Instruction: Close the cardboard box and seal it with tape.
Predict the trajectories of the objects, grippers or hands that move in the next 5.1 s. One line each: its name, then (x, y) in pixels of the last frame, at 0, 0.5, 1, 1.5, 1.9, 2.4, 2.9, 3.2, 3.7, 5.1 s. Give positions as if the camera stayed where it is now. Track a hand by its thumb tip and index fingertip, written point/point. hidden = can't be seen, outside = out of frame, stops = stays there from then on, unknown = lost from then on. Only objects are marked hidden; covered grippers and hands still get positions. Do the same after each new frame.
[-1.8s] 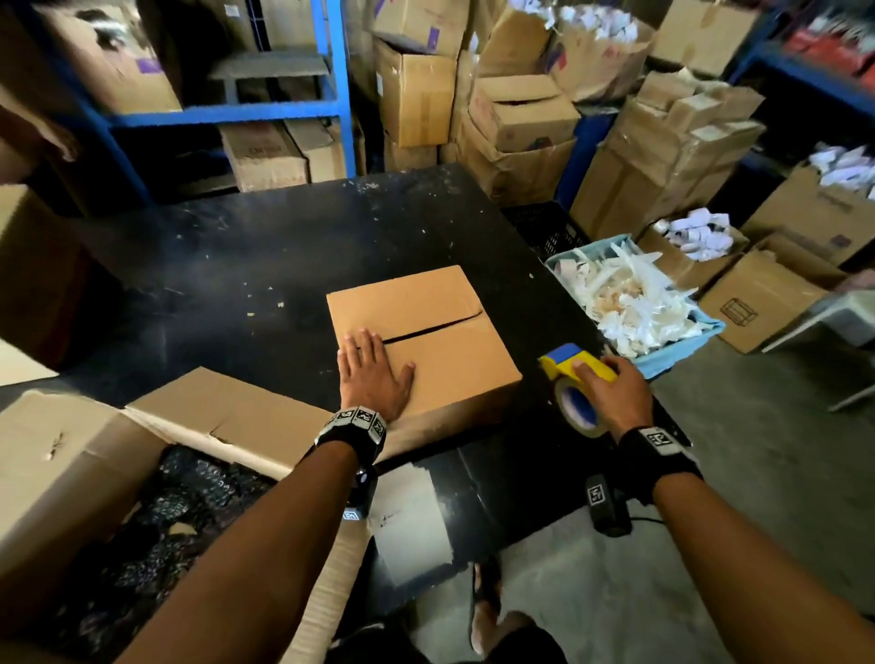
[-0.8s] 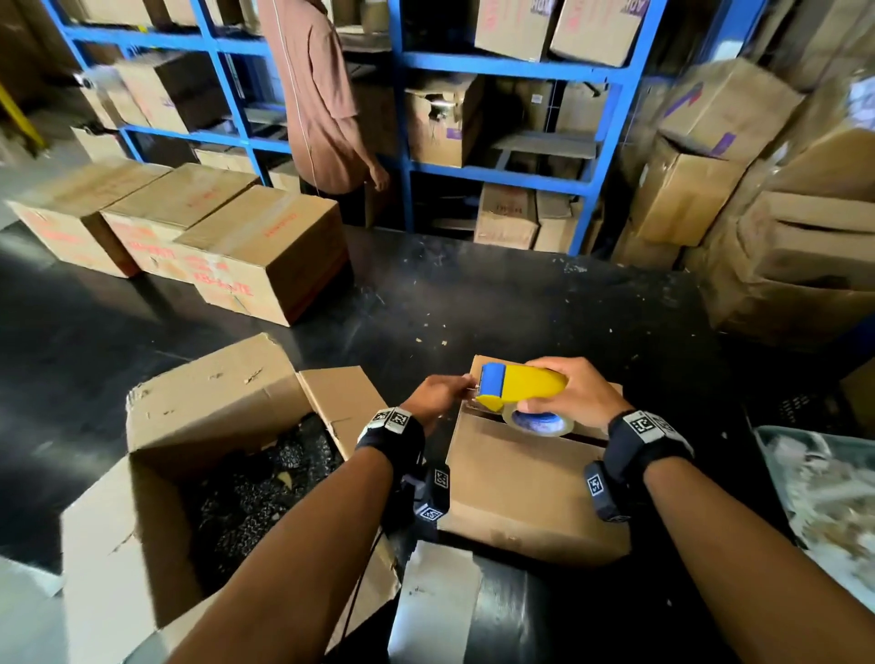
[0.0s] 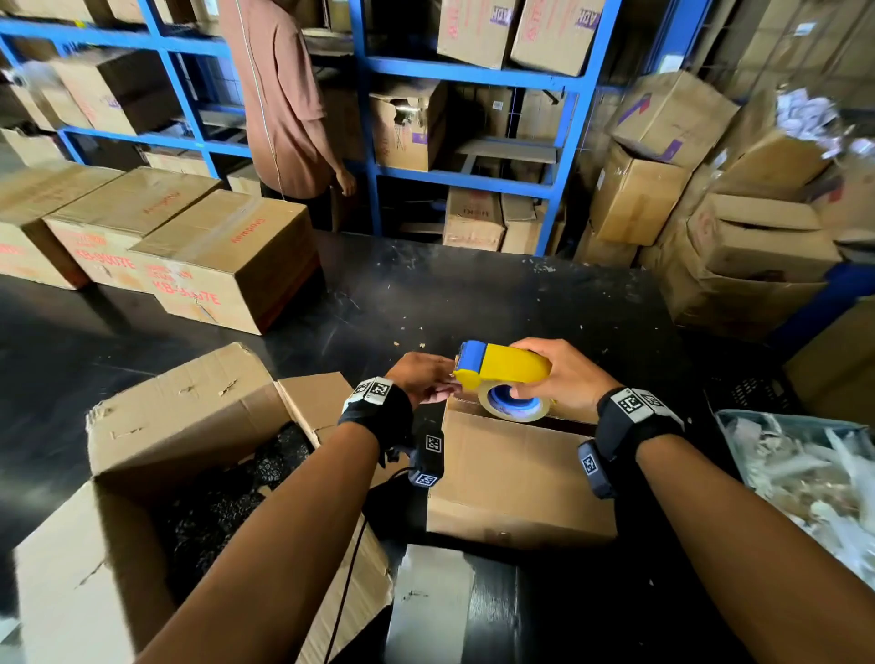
yellow and blue tape dispenser: (506, 378) (505, 373) (526, 385) (523, 404) (523, 406) (520, 409) (519, 411) (517, 411) (525, 413) (526, 409)
left hand: (452, 369)/(463, 371) (449, 355)/(455, 361) (418, 362)/(423, 372) (431, 389)/(429, 401) (434, 410)/(430, 413) (442, 418)/(442, 430) (450, 405)/(451, 432) (454, 423)/(447, 397) (482, 439)/(471, 405) (481, 435)/(471, 400)
right hand: (510, 397)/(505, 359) (498, 374)/(499, 351) (512, 387)/(516, 369) (507, 413)/(506, 390) (506, 412)/(509, 398) (504, 415)/(515, 405) (504, 420)/(504, 398) (502, 421)/(503, 396) (515, 422)/(513, 397) (528, 431)/(511, 393)

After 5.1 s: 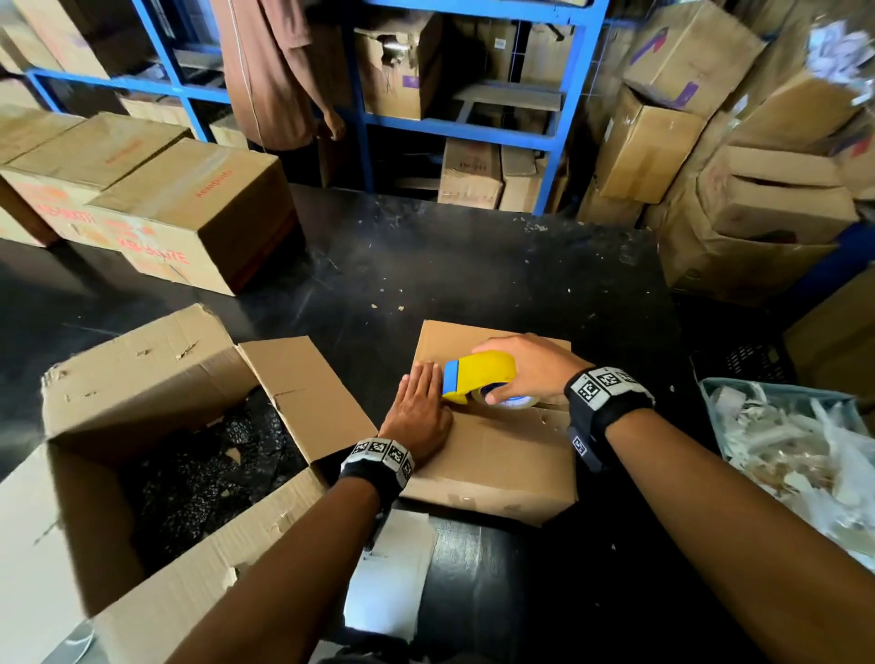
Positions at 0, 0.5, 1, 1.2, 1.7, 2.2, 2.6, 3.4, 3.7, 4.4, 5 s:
yellow and blue tape dispenser: (488, 378) (492, 375) (537, 379) (554, 383) (550, 391) (545, 395) (573, 397) (608, 408) (617, 406) (639, 443) (627, 470)
left hand: (444, 403)/(436, 367) (453, 404)/(430, 366) (453, 404)/(426, 364) (455, 404)/(427, 365) (456, 406)/(431, 365) (505, 432)/(480, 384) (508, 429)/(480, 380) (556, 452)/(519, 394) (564, 456)/(522, 393) (566, 455)/(525, 390) (587, 443)/(571, 395)
right hand: (488, 401)/(474, 361) (506, 389)/(481, 350) (555, 399)/(524, 352) (572, 403)/(540, 355) (531, 396)/(531, 378) (525, 399)/(528, 383) (554, 406)/(546, 380) (576, 409)/(588, 409) (591, 410)/(581, 398) (617, 452)/(621, 432) (600, 479)/(587, 416)

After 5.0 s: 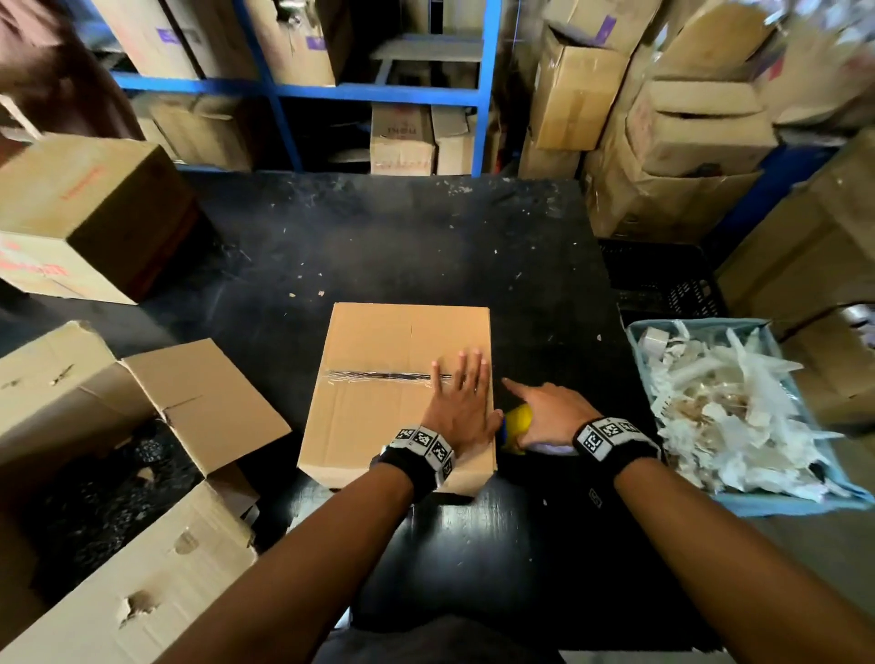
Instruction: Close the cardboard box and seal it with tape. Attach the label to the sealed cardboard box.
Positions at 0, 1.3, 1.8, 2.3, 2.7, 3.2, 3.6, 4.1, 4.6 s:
small plain cardboard box: (403, 396) (389, 440) (370, 439) stops
yellow and blue tape dispenser: (530, 431) (485, 589) hidden hidden hidden hidden (463, 619) stops
white label: (325, 577) (325, 577) (325, 577) (325, 577) (324, 574) (319, 576) (302, 549) (345, 414) (351, 361)
left hand: (499, 409)/(482, 362) (364, 468)/(355, 420) (320, 484)/(306, 441) (296, 556)/(285, 539) (303, 563)/(292, 554) (296, 553)/(292, 552) (277, 523)/(279, 530) (301, 389)/(310, 400) (311, 415)/(316, 415)
right hand: (514, 442)/(502, 380) (469, 575)/(477, 557) (381, 484)/(380, 432) (365, 472)/(363, 425) (365, 471)/(363, 425) (364, 472)/(362, 425) (352, 455)/(361, 435) (368, 403)/(364, 386) (377, 346)/(378, 333)

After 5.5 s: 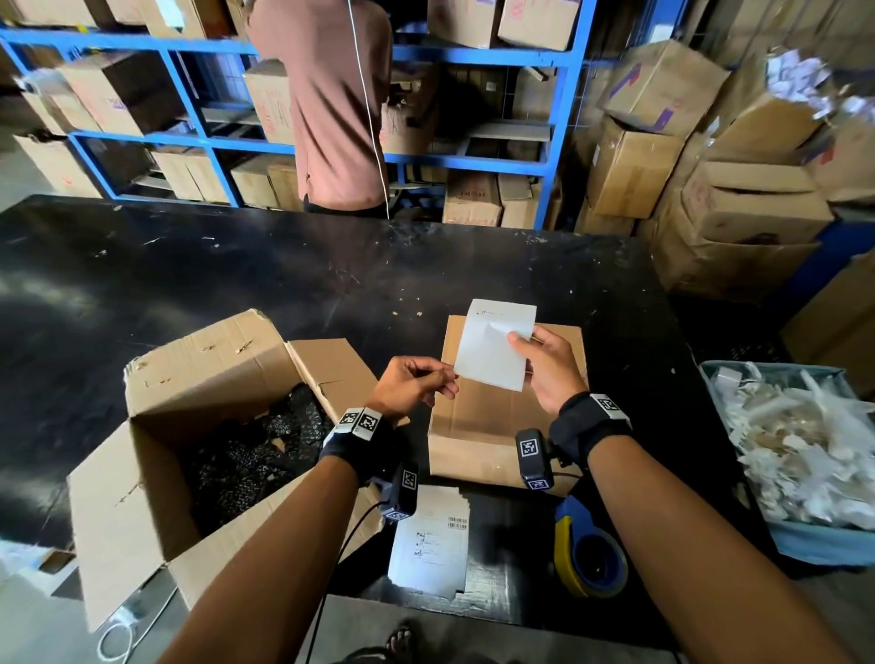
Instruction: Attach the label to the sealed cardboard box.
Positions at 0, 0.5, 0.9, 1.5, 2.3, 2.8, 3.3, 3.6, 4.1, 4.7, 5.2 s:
white label: (495, 344) (467, 355) (440, 378) (453, 336) (560, 349) (523, 343) (506, 343) (489, 352) (496, 316) (489, 338) (511, 322)
white label backing paper: hidden hidden hidden hidden (384, 395) (412, 461) stops
left hand: (448, 373)/(455, 378) (447, 361)/(455, 368) (460, 343)/(465, 355) (413, 342)/(420, 345) (366, 361)/(381, 365) (423, 400)/(407, 410) (488, 305)/(487, 332) (476, 325)/(482, 333) (463, 320)/(462, 323) (463, 337)/(461, 330) (489, 321)/(484, 323)
right hand: (512, 335)/(511, 324) (490, 354)/(510, 327) (465, 343)/(466, 342) (503, 336)/(493, 339) (591, 328)/(588, 330) (567, 320)/(564, 324) (525, 334)/(523, 336) (506, 349)/(506, 355) (525, 329)/(524, 324) (521, 346)/(524, 333) (544, 322)/(539, 313)

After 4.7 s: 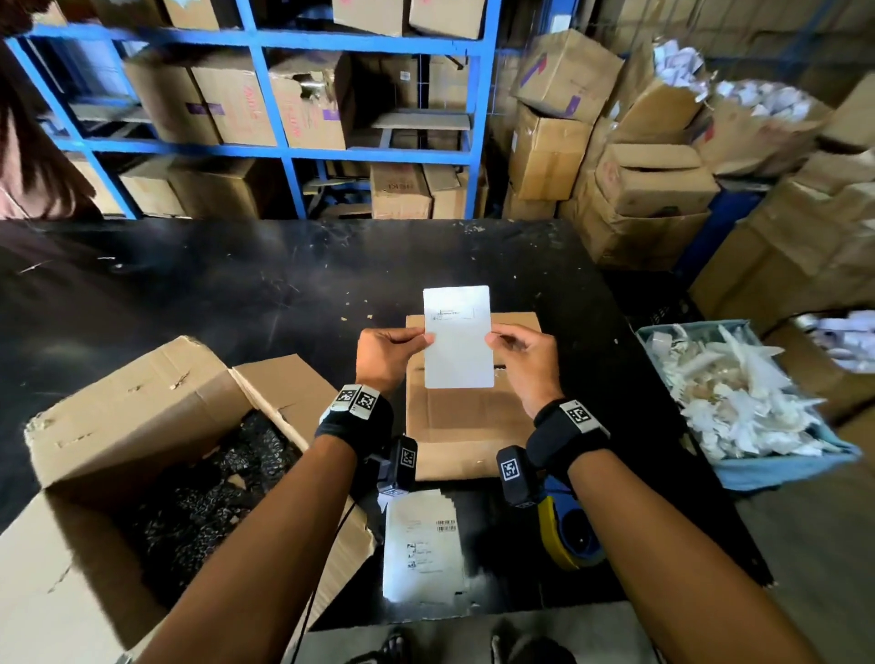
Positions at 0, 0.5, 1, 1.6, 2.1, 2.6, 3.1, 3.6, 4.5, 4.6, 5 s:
small plain cardboard box: (472, 397) (472, 397) (479, 398) (485, 394) (494, 401) (501, 398) stops
white label: (458, 337) (481, 312) (456, 303) (456, 342) (472, 362) (461, 372) (461, 384) stops
left hand: (433, 339)/(429, 332) (453, 318)/(448, 321) (434, 317)/(429, 328) (432, 350)/(428, 354) (447, 363)/(442, 367) (435, 375)/(429, 379) (435, 387)/(430, 390) (433, 389)/(429, 391) (436, 389)/(405, 371) (437, 390)/(408, 356) (448, 391)/(442, 364)
right hand: (491, 340)/(491, 327) (507, 313)/(501, 305) (492, 334)/(492, 309) (533, 370)/(569, 368) (534, 363)/(554, 362) (479, 377)/(483, 375) (477, 385)/(484, 382) (476, 388)/(483, 387) (475, 387)/(490, 383) (477, 385)/(483, 365) (467, 388)/(463, 357)

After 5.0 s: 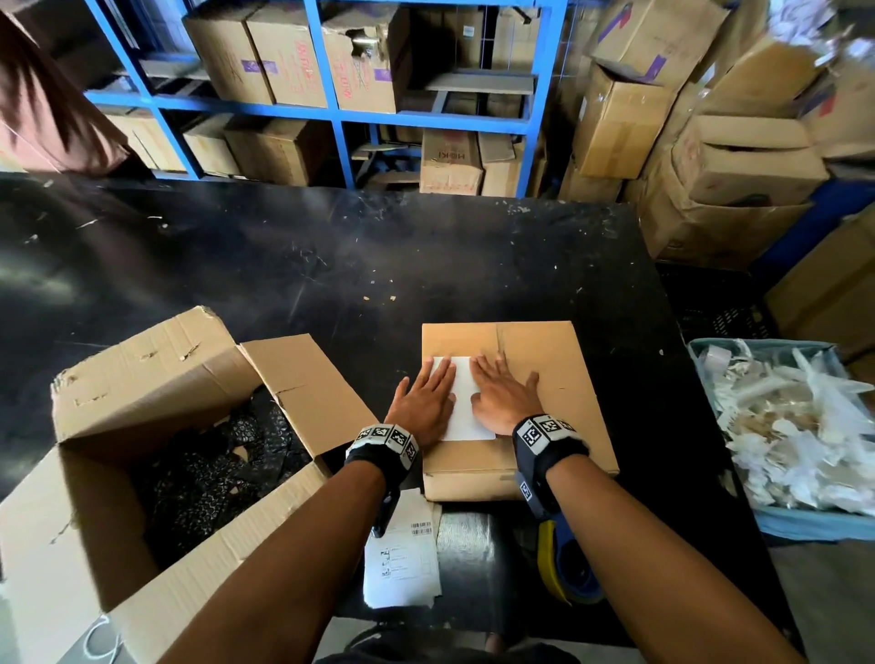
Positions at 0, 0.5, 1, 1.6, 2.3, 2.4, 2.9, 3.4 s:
left hand: (452, 395)/(451, 364) (452, 397)/(453, 367) (467, 413)/(456, 381) (466, 470)/(463, 432) (481, 391)/(486, 363) (483, 393)/(490, 366) (508, 479)/(481, 428) (509, 462)/(480, 416)
right hand: (473, 394)/(475, 358) (484, 454)/(486, 412) (488, 474)/(487, 428) (488, 472)/(479, 432) (491, 475)/(485, 431) (492, 474)/(485, 431) (533, 479)/(545, 418) (538, 471)/(543, 412)

